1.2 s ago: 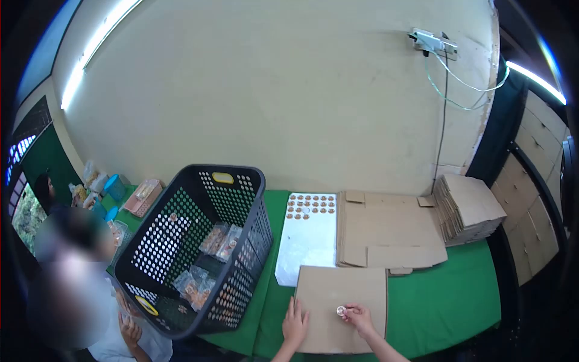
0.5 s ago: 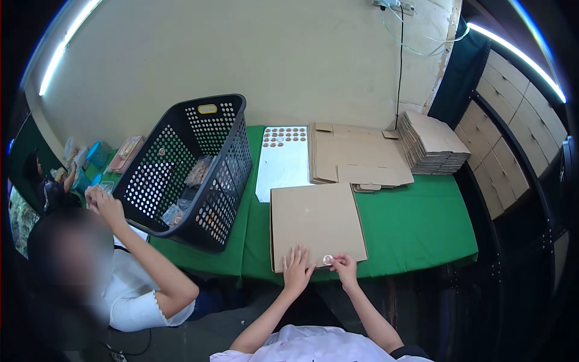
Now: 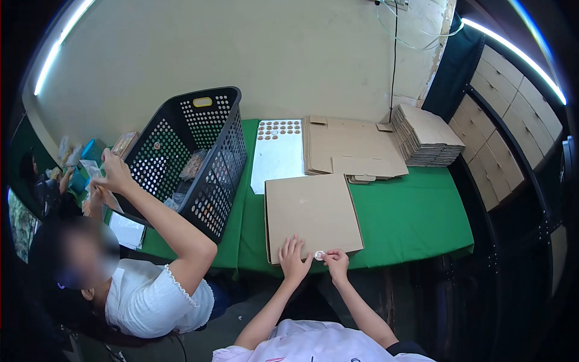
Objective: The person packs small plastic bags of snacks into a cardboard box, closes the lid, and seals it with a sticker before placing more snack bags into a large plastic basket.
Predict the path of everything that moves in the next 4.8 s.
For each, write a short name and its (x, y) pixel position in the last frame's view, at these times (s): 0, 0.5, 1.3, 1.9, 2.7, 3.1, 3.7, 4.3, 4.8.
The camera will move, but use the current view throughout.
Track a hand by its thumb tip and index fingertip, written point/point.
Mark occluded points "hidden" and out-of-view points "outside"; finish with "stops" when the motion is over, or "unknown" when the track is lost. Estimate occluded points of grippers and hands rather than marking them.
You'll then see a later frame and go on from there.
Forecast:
left hand: (312, 253)/(302, 241) (316, 254)/(302, 241) (317, 255)/(304, 240) (308, 260)/(314, 250) (313, 261)/(314, 250) (311, 257)/(312, 250) (318, 253)/(311, 250) (318, 254)/(313, 252) (314, 261)/(315, 257)
right hand: (324, 255)/(328, 254) (322, 255)/(330, 254) (322, 253)/(330, 256) (321, 260)/(318, 263) (320, 263)/(319, 264) (320, 258)/(320, 263) (320, 258)/(319, 263) (330, 261)/(332, 259) (324, 260)/(324, 257)

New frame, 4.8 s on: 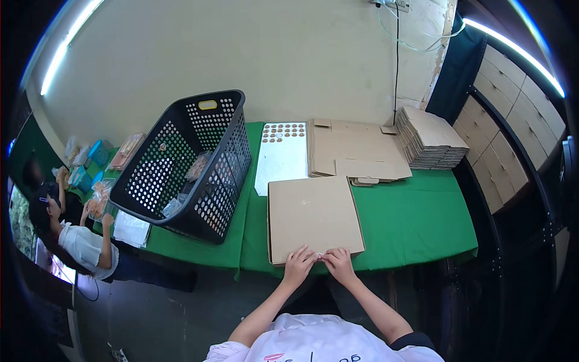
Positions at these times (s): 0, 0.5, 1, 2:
left hand: (314, 262)/(316, 257) (316, 261)/(316, 256) (316, 262)/(317, 256) (297, 260)/(276, 238)
right hand: (324, 261)/(325, 258) (324, 259)/(325, 256) (324, 260)/(324, 256) (352, 245)/(373, 235)

